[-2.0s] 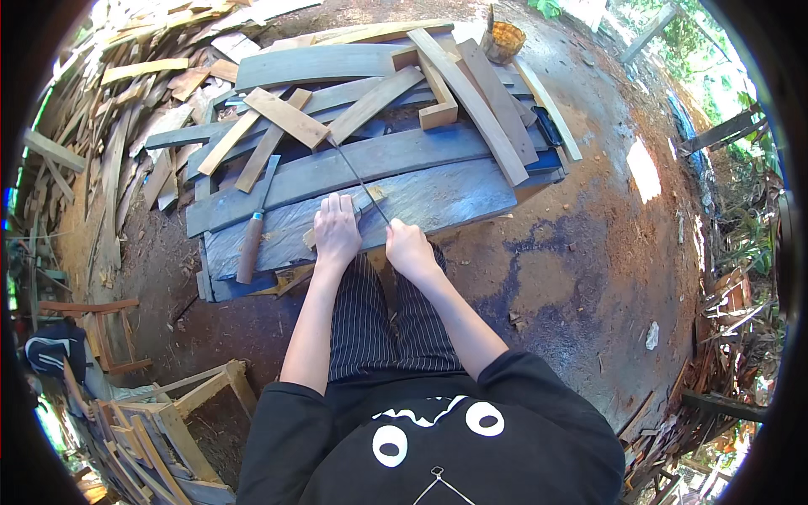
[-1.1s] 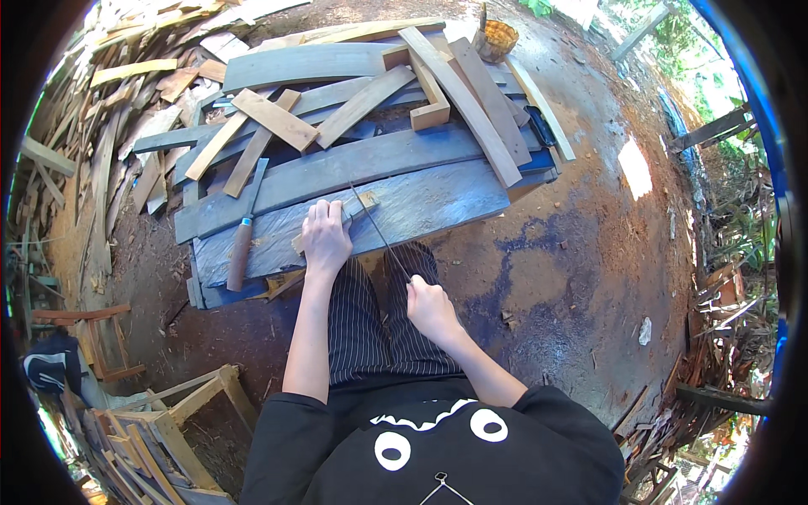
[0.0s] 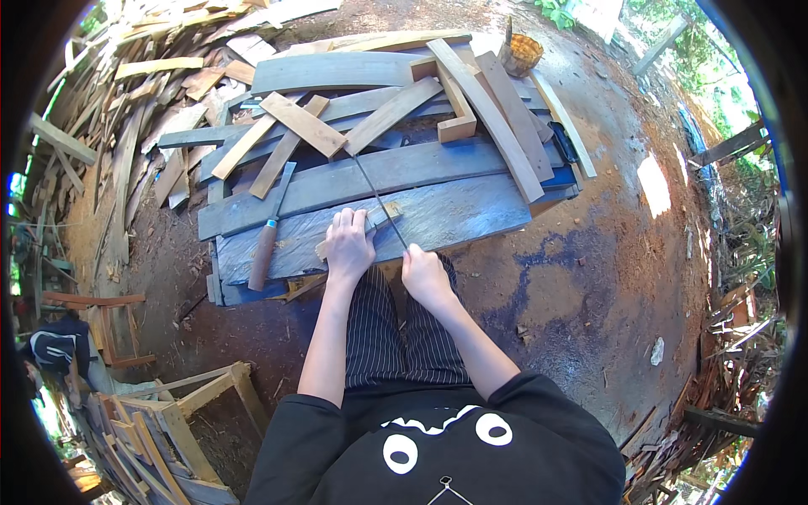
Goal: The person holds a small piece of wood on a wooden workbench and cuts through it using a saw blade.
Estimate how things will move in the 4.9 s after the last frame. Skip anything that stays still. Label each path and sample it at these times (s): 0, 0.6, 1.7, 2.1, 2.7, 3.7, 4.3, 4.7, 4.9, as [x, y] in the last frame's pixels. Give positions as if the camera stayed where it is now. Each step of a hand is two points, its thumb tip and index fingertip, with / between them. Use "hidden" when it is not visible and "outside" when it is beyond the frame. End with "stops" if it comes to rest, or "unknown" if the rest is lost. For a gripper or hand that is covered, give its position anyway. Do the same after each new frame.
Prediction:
thin metal saw blade: [383, 206] [381, 206] [406, 233] [394, 202] [398, 207] [405, 227] [412, 227] [426, 248] [435, 230]
small pale wood block: [377, 216] [374, 216] [386, 219] [386, 215] [387, 217] [384, 216] [395, 222] [392, 218] [385, 212]
left hand: [370, 234]/[364, 214] [369, 235]/[365, 215] [378, 234]/[374, 216] [379, 233]/[376, 215] [378, 233]/[375, 213] [377, 232]/[374, 213] [390, 236]/[385, 219] [388, 232]/[383, 209] [385, 224]/[377, 208]
right hand: [406, 255]/[413, 261] [404, 255]/[411, 261] [429, 286]/[434, 290] [414, 253]/[420, 259] [417, 258]/[423, 264] [426, 274]/[431, 279] [434, 280]/[440, 287] [451, 306]/[455, 316] [452, 292]/[453, 304]

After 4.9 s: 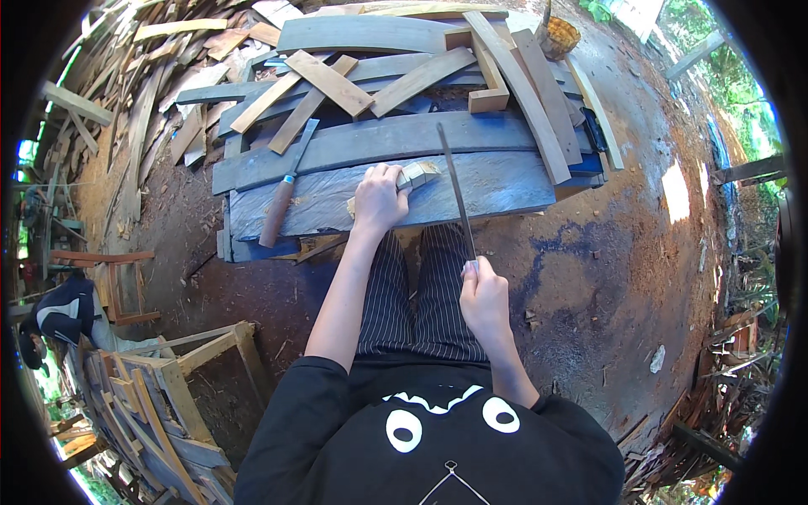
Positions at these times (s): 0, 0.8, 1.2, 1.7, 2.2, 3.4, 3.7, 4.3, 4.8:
thin metal saw blade: [460, 199] [440, 213] [420, 166] [429, 186] [433, 199] [424, 170] [438, 217] stops
small pale wood block: [409, 177] [414, 182] [416, 183] [419, 185] stops
left hand: [407, 189]/[401, 172] [398, 161]/[393, 167] [399, 163]/[394, 170] stops
right hand: [470, 266]/[470, 278] [460, 272]/[465, 278] [438, 221]/[443, 227] [447, 240]/[451, 244] [448, 251]/[452, 255] [437, 224]/[442, 228] [449, 272]/[454, 273] [453, 272]/[458, 275] [448, 263]/[452, 267]

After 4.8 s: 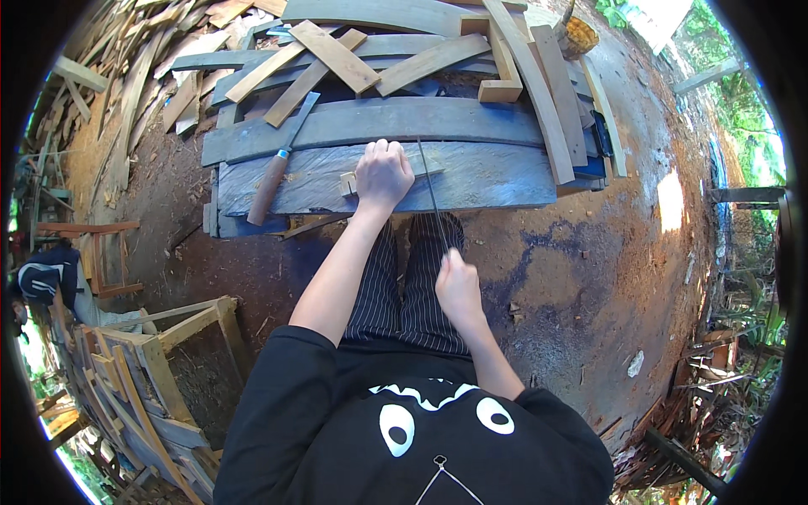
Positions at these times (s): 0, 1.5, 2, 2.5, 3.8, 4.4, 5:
thin metal saw blade: [434, 199] [437, 202] [435, 201] [434, 199] [440, 217] [442, 166] [445, 211]
small pale wood block: [417, 175] [419, 178] [416, 176] [417, 178] [418, 182] [437, 201] [421, 179]
left hand: [402, 151]/[396, 159] [401, 156]/[396, 161] [398, 152]/[394, 158] [401, 154]/[396, 159] [402, 159]/[396, 164] [419, 173]/[414, 178] [404, 158]/[399, 165]
right hand: [442, 253]/[445, 257] [444, 259]/[448, 262] [443, 260]/[448, 264] [441, 256]/[444, 261] [452, 275]/[455, 276] [448, 223]/[451, 231] [460, 274]/[465, 280]

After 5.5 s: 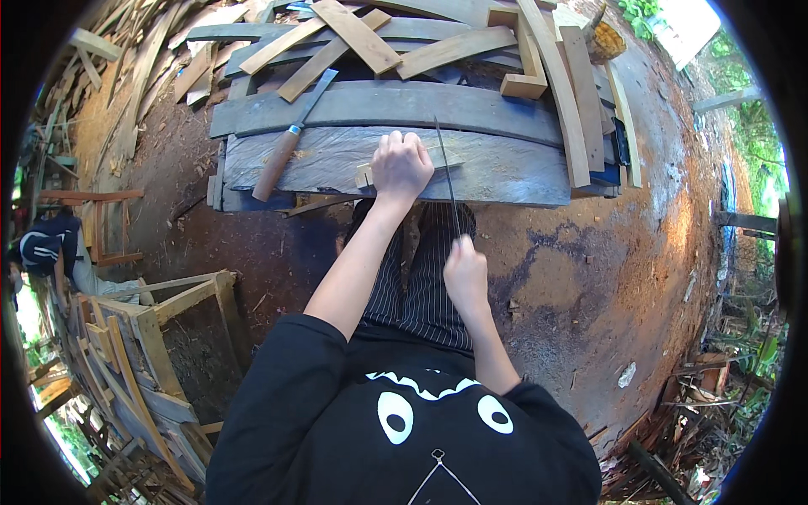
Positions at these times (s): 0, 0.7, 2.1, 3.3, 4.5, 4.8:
thin metal saw blade: [449, 182] [443, 174] [435, 173] [437, 147] [444, 160] [451, 162]
left hand: [417, 143]/[412, 150] [414, 147]/[409, 152] [406, 144]/[402, 149] [412, 149]/[406, 155] [419, 159]/[412, 166] [422, 159]/[414, 167]
right hand: [454, 242]/[457, 248] [449, 232]/[453, 238] [442, 231]/[445, 237] [441, 200]/[443, 210] [455, 212]/[457, 225] [459, 210]/[450, 229]

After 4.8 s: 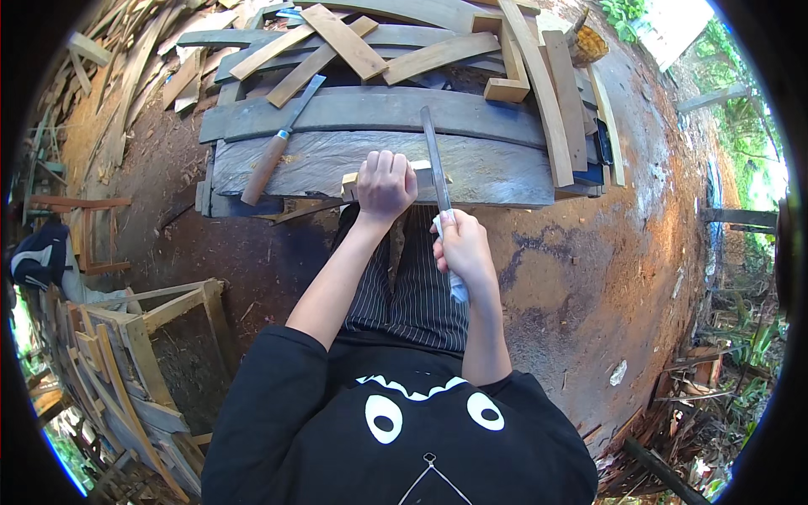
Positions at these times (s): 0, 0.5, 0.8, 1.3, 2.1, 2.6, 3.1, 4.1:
thin metal saw blade: [437, 165] [478, 171] [452, 191] [431, 187] [422, 148] [429, 150] [430, 153] [439, 179]
small pale wood block: [422, 175] [420, 166] [415, 164] [411, 151] [417, 151] [424, 154] [424, 158] [426, 145]
left hand: [408, 163]/[401, 171] [408, 149]/[398, 156] [403, 137]/[394, 145] [398, 132]/[389, 142] [406, 144]/[397, 149] [414, 150]/[403, 157] [414, 149]/[403, 158] [415, 133]/[405, 147]
right hand: [446, 212]/[437, 231] [470, 238]/[464, 246] [455, 257]/[454, 265] [444, 250]/[447, 259] [428, 207]/[432, 214] [434, 208]/[440, 216] [435, 217]/[440, 224] [449, 244]/[452, 252]

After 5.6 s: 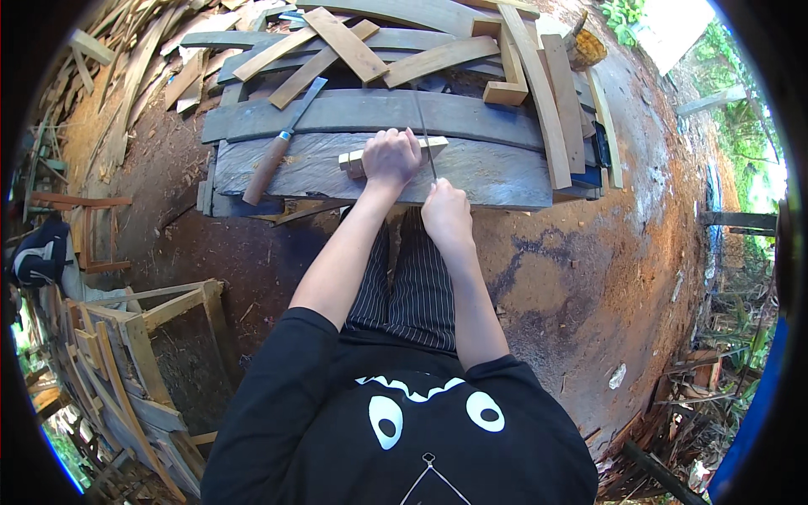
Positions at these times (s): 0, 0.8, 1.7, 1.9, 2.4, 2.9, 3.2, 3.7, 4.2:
thin metal saw blade: [425, 134] [460, 215] [438, 187] [431, 157] [439, 138] [435, 177] [433, 134] [444, 148] [452, 141]
small pale wood block: [423, 148] [424, 140] [425, 147] [425, 150] [436, 159] [425, 145] [431, 156] [440, 169] [434, 169]
left hand: [409, 131]/[401, 146] [408, 127]/[401, 141] [411, 135]/[404, 144] [412, 137]/[404, 148] [423, 144]/[414, 154] [410, 132]/[402, 145] [416, 141]/[409, 154] [429, 156]/[420, 162] [423, 162]/[414, 164]
right hand: [433, 188]/[437, 196] [473, 278]/[476, 289] [448, 250]/[451, 262] [436, 214]/[440, 225] [441, 191]/[444, 200] [440, 237]/[444, 246] [436, 187]/[439, 198] [444, 203]/[447, 212] [451, 199]/[451, 211]

